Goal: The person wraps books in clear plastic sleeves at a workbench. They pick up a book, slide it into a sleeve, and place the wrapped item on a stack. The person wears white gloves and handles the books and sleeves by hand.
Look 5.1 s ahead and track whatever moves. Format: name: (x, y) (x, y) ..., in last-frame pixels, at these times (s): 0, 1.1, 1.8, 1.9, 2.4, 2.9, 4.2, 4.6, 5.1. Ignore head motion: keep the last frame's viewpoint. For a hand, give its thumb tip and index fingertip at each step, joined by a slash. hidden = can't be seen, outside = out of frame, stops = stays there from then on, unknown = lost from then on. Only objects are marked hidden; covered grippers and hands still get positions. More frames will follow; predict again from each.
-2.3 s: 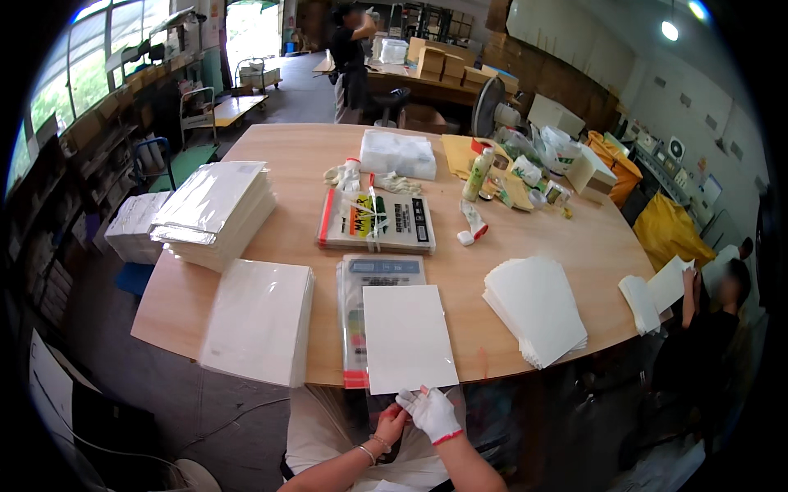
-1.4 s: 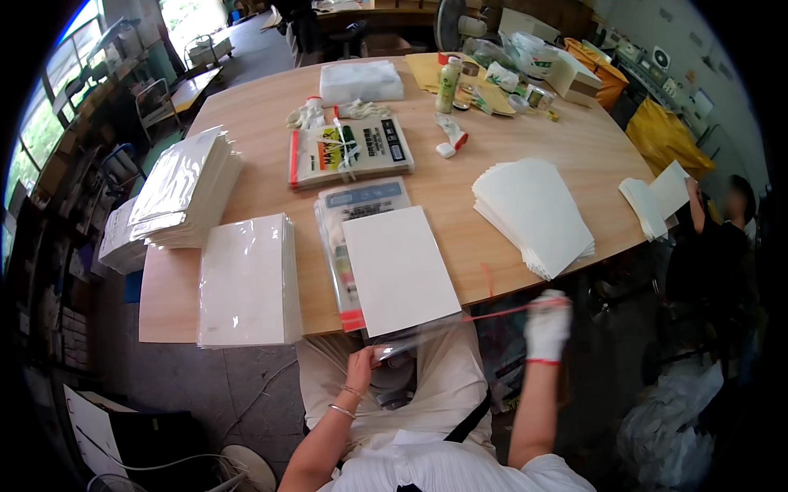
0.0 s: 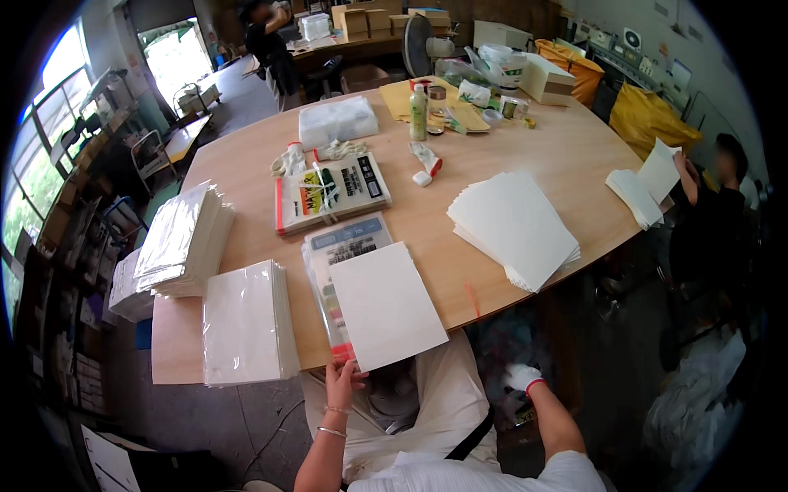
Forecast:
white paper pack in clear sleeve: (388, 305) (250, 319) (242, 324) stops
white paper booklet: (521, 228) (521, 228) (520, 223) (523, 222) (473, 305) (430, 341) (426, 335) (397, 296) (396, 296)
clear printed plastic sleeve: (352, 276) (352, 276) (364, 283) (365, 282) (359, 286) (360, 283) (381, 299) (398, 300) (396, 298)
left hand: (351, 360)/(349, 360) (212, 370)/(202, 357) (358, 339)/(362, 321) (359, 336)/(359, 322) (349, 312)/(350, 306) (344, 310)/(349, 312) (400, 333)/(400, 327) (419, 373)/(421, 367) (377, 371)/(391, 371)
right hand: (498, 365)/(500, 359) (332, 352)/(328, 350) (556, 268)/(555, 269) (584, 253)/(568, 260) (533, 324)/(525, 308) (478, 378)/(473, 370) (462, 378)/(460, 377) (434, 341)/(425, 342) (385, 377)/(388, 372)

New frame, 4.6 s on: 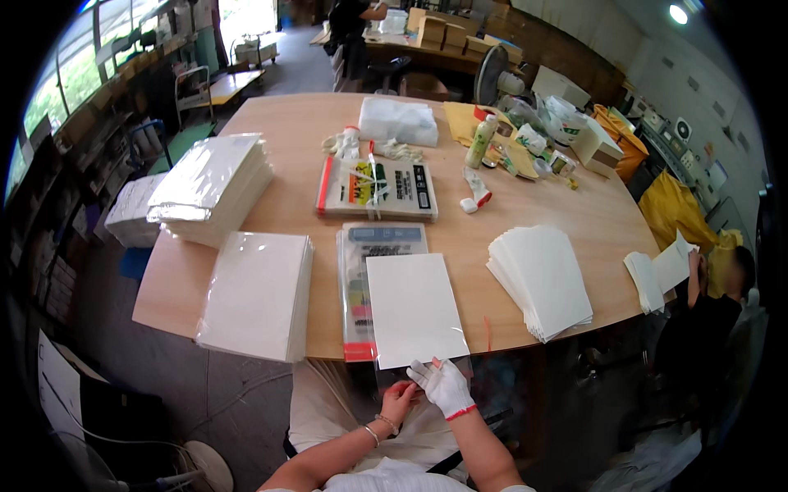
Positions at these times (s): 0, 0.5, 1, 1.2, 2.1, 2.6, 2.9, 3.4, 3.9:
white paper booklet: (415, 309) (414, 309) (413, 313) (409, 313) (406, 325) (245, 291) (255, 290) stops
clear printed plastic sleeve: (415, 314) (414, 311) (413, 315) (409, 316) (406, 325) (245, 291) (255, 290) stops
left hand: (415, 388)/(417, 383) (375, 376)/(388, 379) (364, 382)/(373, 384) (362, 382)/(364, 368) (369, 359)/(365, 350) (199, 329)/(195, 310) (201, 326)/(198, 311) (293, 340)/(293, 328) (376, 320)/(376, 314)
right hand: (440, 362)/(431, 361) (386, 385)/(390, 381) (533, 412)/(532, 410) (482, 393)/(487, 378) (446, 372)/(448, 358) (282, 340)/(281, 335) (400, 359)/(401, 354) (550, 334)/(557, 332) (583, 314)/(581, 308)

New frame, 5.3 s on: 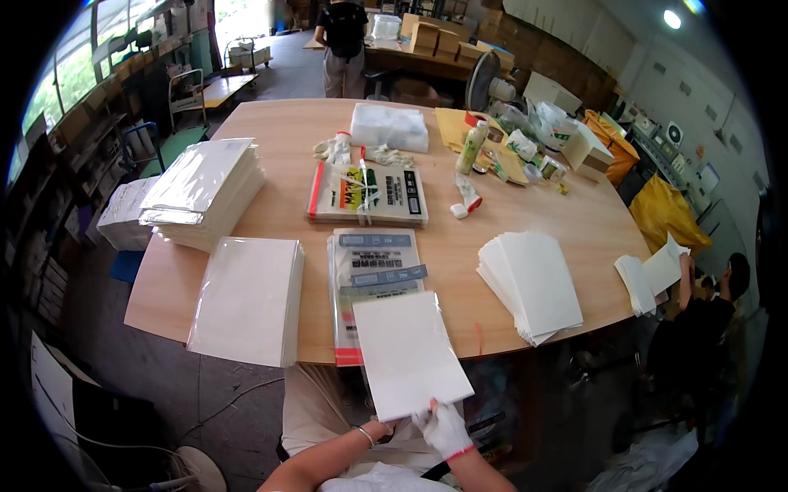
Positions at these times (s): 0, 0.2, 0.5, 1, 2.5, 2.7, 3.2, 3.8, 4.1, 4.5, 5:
white paper booklet: (410, 353) (399, 315) (397, 315) (396, 318) (263, 288) (233, 299) (241, 298) stops
clear printed plastic sleeve: (399, 338) (399, 319) (397, 318) (396, 321) (263, 288) (233, 300) (241, 298) stops
white paper booklet: (540, 283) (540, 283) (540, 283) (540, 283) (540, 283) (540, 283) (543, 282) (536, 273) (525, 305) (419, 374) (425, 364)
thin red peel-off strip: hidden hidden (399, 388) (492, 368) hidden hidden hidden hidden hidden hidden hidden
left hand: (407, 391)/(410, 382) (404, 389)/(405, 381) (365, 384)/(374, 382) (350, 383)/(366, 388) (218, 327)/(214, 307) (186, 333)/(183, 315) (204, 331)/(196, 314) (353, 338)/(356, 323) (350, 318)/(351, 314) (337, 305)/(338, 295) (357, 340)/(358, 335)
right hand: (435, 396)/(434, 394) (426, 366)/(419, 366) (400, 391)/(398, 390) (518, 364)/(514, 369) (324, 347)/(319, 335) (269, 347)/(267, 340) (521, 342)/(528, 335) (578, 308)/(564, 314) (549, 348)/(545, 340) (458, 407)/(454, 401) (455, 408)/(452, 399)

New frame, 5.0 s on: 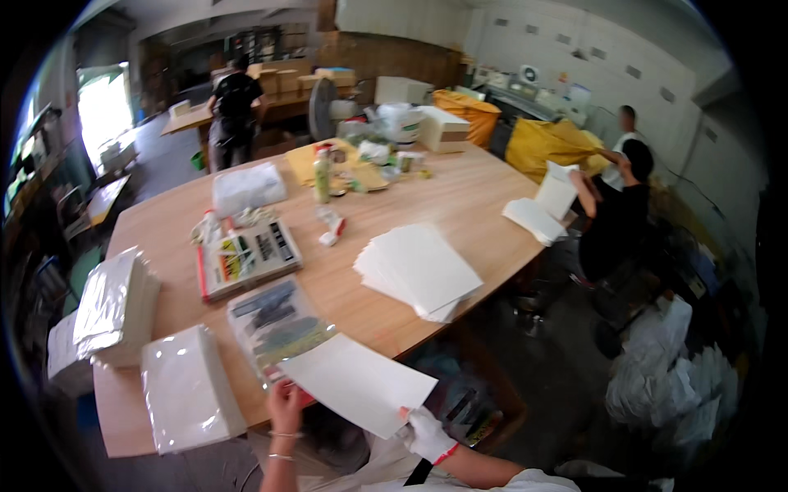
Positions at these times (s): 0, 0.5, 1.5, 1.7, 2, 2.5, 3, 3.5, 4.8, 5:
white paper booklet: (358, 383) (341, 375) (319, 356) (321, 355) (318, 356) (321, 356) (283, 366) (189, 385) stops
clear printed plastic sleeve: (287, 341) (332, 372) (320, 358) (322, 357) (318, 356) (321, 356) (283, 366) (189, 385) stops
white paper booklet: (427, 267) (427, 267) (427, 267) (427, 267) (427, 267) (427, 267) (427, 267) (427, 267) (428, 287) (372, 393)
left hand: (294, 387)/(293, 382) (372, 421)/(365, 409) (310, 424)/(329, 425) (308, 425)/(314, 422) (322, 428)/(319, 419) (296, 413)/(289, 417) (261, 417)/(250, 403) (164, 438)/(152, 421) (294, 371)/(293, 367) (287, 361)/(287, 354)
right hand: (405, 408)/(398, 402) (379, 409)/(377, 409) (453, 336)/(453, 337) (472, 384)/(472, 380) (391, 386)/(385, 378) (378, 370)/(390, 367) (339, 402)/(332, 391) (253, 412)/(247, 410) (470, 320)/(465, 306) (443, 394)/(429, 389)

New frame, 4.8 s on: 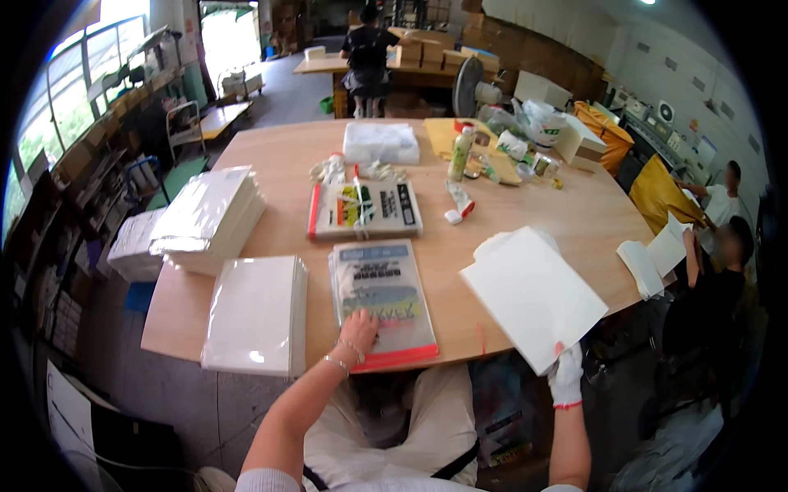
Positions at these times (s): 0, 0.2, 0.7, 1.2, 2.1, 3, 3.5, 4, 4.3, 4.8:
white paper booklet: (534, 296) (444, 382) (438, 372) (437, 371) (410, 322) (402, 322) (403, 327) (308, 304) (253, 307) (254, 313)
clear printed plastic sleeve: (384, 303) (382, 301) (379, 301) (383, 304) (409, 324) (403, 322) (404, 326) (309, 304) (253, 307) (254, 313)
left hand: (371, 332)/(372, 328) (368, 320)/(370, 313) (363, 328)/(357, 319) (394, 358)/(369, 340) (379, 389)/(388, 389) (369, 391)/(373, 380) (357, 371)/(353, 372) (254, 347)/(249, 333) (207, 344)/(204, 327) (277, 356)/(276, 340)
right hand: (560, 344)/(561, 328) (506, 407)/(496, 397) (472, 415)/(472, 403) (465, 418)/(463, 414) (400, 394)/(401, 391) (456, 375)/(455, 366) (450, 362)/(458, 365) (360, 358)/(355, 343) (284, 353)/(283, 343) (543, 341)/(549, 329)

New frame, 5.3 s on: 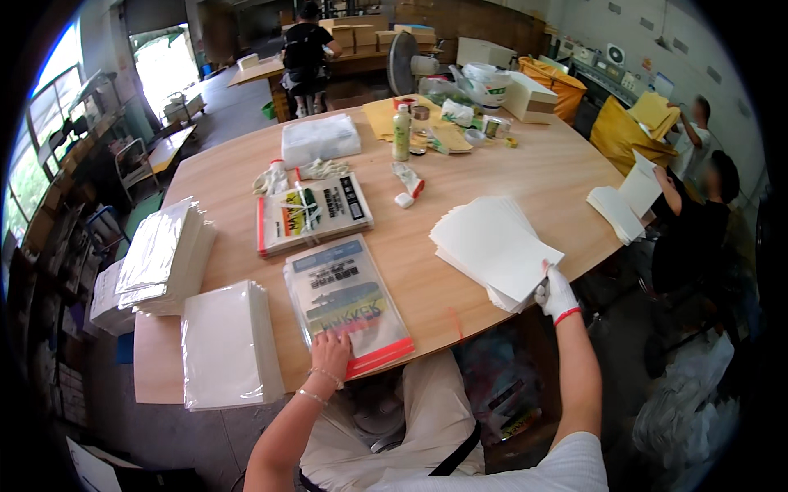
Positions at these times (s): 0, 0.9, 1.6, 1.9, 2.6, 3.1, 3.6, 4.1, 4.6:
white paper booklet: (502, 247) (414, 367) (398, 382) (366, 317) (366, 322) (365, 325) (363, 332) (344, 342) (227, 341)
clear printed plastic sleeve: (346, 307) (338, 310) (369, 338) (367, 323) (366, 325) (366, 326) (364, 331) (342, 343) (227, 342)
left hand: (343, 350)/(341, 337) (326, 338)/(330, 336) (408, 394)/(409, 384) (401, 389)/(402, 381) (344, 395)/(358, 395) (347, 402)/(345, 389) (334, 385)/(326, 387) (312, 387)/(303, 375) (193, 392)/(181, 375)
right hand: (547, 261)/(542, 269) (467, 396)/(462, 385) (441, 423)/(441, 421) (404, 362)/(398, 362) (396, 393)/(396, 390) (463, 371)/(461, 360) (423, 356)/(432, 355) (398, 378)/(393, 364) (300, 375)/(299, 374)

